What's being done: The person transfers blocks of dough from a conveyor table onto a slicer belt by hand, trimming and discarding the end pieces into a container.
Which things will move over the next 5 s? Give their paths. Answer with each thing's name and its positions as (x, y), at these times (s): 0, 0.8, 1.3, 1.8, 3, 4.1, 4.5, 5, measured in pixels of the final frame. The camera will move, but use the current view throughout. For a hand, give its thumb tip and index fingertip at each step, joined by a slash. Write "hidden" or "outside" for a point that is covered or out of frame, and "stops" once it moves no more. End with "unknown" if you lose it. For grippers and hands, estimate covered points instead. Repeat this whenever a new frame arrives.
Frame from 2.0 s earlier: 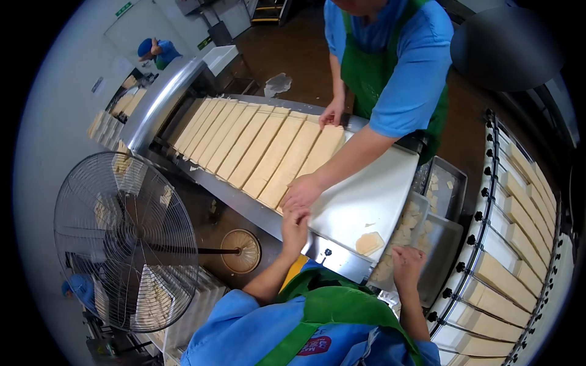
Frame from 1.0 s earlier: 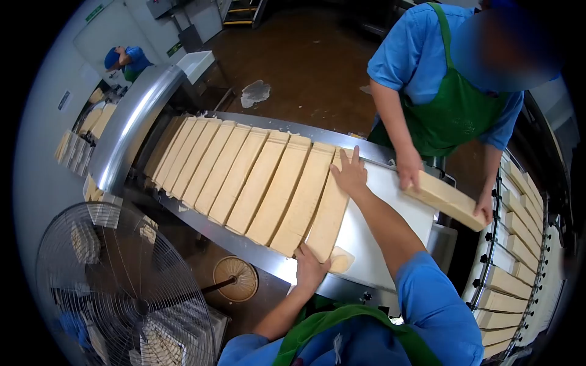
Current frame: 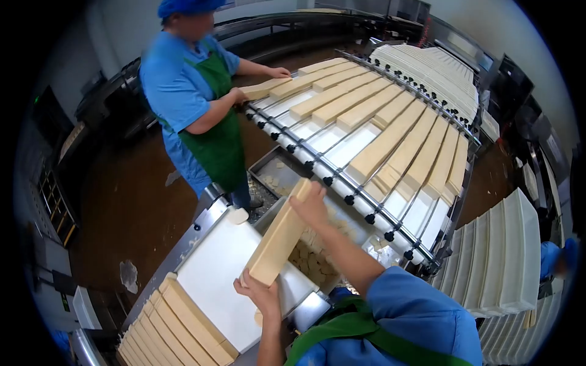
long dough block: (279, 233) (345, 149) (361, 138) (354, 143) hidden hidden hidden hidden
long dough block: (183, 329) (183, 329) (183, 329) (183, 329) (183, 329) (198, 319) (232, 281) (398, 245)
small dough end piece: hidden (315, 167) (336, 156) (335, 196) hidden hidden hidden hidden
left hand: (270, 280)/(245, 270) (320, 175)/(310, 157) (335, 160)/(328, 146) (329, 206)/(326, 191) (229, 352)/(215, 361) (231, 343)/(210, 348) (248, 322)/(223, 317) (364, 293)/(370, 277)
right hand: (292, 200)/(311, 185) (364, 124)/(368, 128) (365, 122)/(374, 119) (359, 125)/(372, 119) (278, 297)/(267, 292) (171, 297)/(170, 278) (220, 256)/(233, 229) (420, 209)/(431, 209)

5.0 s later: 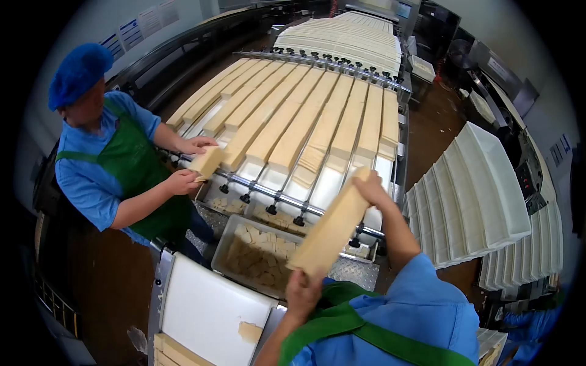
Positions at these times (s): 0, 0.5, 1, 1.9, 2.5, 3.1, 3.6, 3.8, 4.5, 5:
long dough block: (334, 224) (382, 202) (384, 186) (387, 169) stops
long dough block: outside outside outside outside outside outside outside outside (200, 327) (286, 258)
small dough end piece: hidden (374, 247) (380, 229) (306, 243) hidden hidden hidden hidden hidden hidden
left hand: (317, 280)/(313, 265) (376, 259)/(385, 252) (380, 239)/(385, 229) (308, 250)/(301, 240) (260, 323)/(253, 320) outside outside outside (232, 357)/(212, 359) (278, 307)/(251, 291)
right hand: (350, 179)/(366, 174) (381, 159)/(385, 160) (384, 150)/(386, 146) (346, 172)/(346, 155) (279, 237)/(271, 234) (233, 354)/(230, 357) (188, 362)/(174, 353) (169, 360)/(156, 347) (181, 299)/(179, 274) (311, 202)/(331, 190)

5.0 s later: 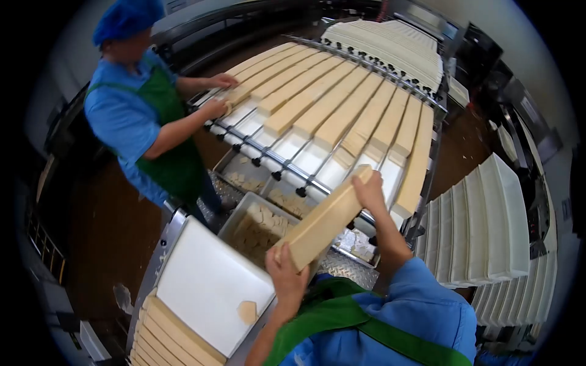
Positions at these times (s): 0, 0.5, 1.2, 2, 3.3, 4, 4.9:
long dough block: (325, 220) (389, 192) (395, 176) (398, 184) stops
left hand: (305, 268)/(286, 245) (377, 244)/(371, 218) (382, 223)/(379, 202) (268, 312)/(262, 310) (305, 347)/(302, 346) outside (222, 359)/outside
right hand: (353, 178)/(369, 173) (391, 160)/(395, 164) (397, 156)/(401, 149) (356, 207)/(352, 201) (316, 205)/(320, 195) (289, 231)/(283, 213) (152, 322)/(142, 303)

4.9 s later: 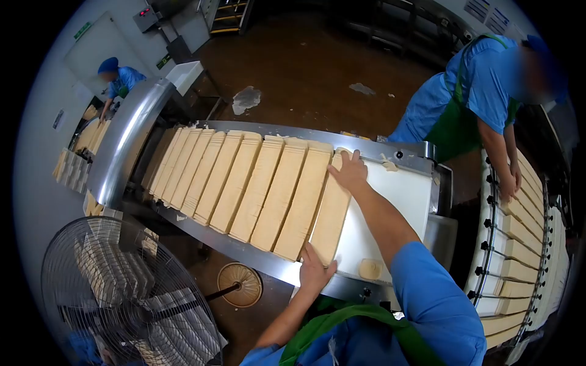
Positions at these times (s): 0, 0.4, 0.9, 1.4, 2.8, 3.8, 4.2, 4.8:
long dough block: (331, 212) (386, 221) (476, 276) (495, 313) (510, 315) stops
long dough block: (279, 195) (279, 195) (279, 195) (279, 195) (279, 195) (309, 197) (310, 202) (378, 222)
layered dough end piece: hidden hidden (433, 263) (476, 314) hidden hidden hidden hidden
left hand: (334, 264)/(309, 245) (357, 268)/(343, 238) (429, 282)/(441, 259) (469, 327)/(484, 310) (458, 289)/(464, 272) (309, 251)/(283, 237) (313, 251)/(284, 236) (355, 255)/(344, 230)
right hand: (331, 168)/(345, 151) (395, 186)/(415, 181) (490, 267)/(495, 275) (504, 302)/(499, 306) (483, 285)/(484, 286) (338, 196)/(347, 180) (308, 160)/(322, 145) (410, 199)/(432, 199)

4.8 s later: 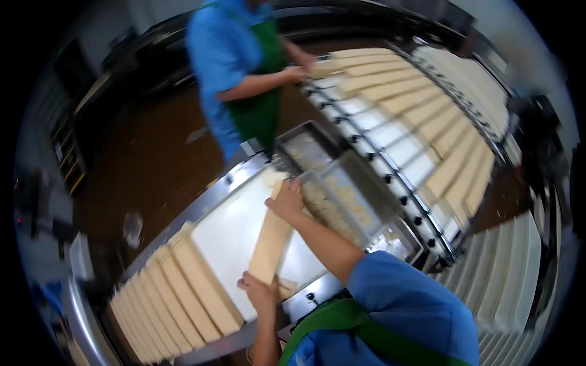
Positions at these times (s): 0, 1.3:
long dough block: (272, 236) (420, 168)
left hand: (274, 278)/(248, 272) (412, 193)/(409, 173)
right hand: (269, 202)/(287, 181) (431, 149)/(435, 151)

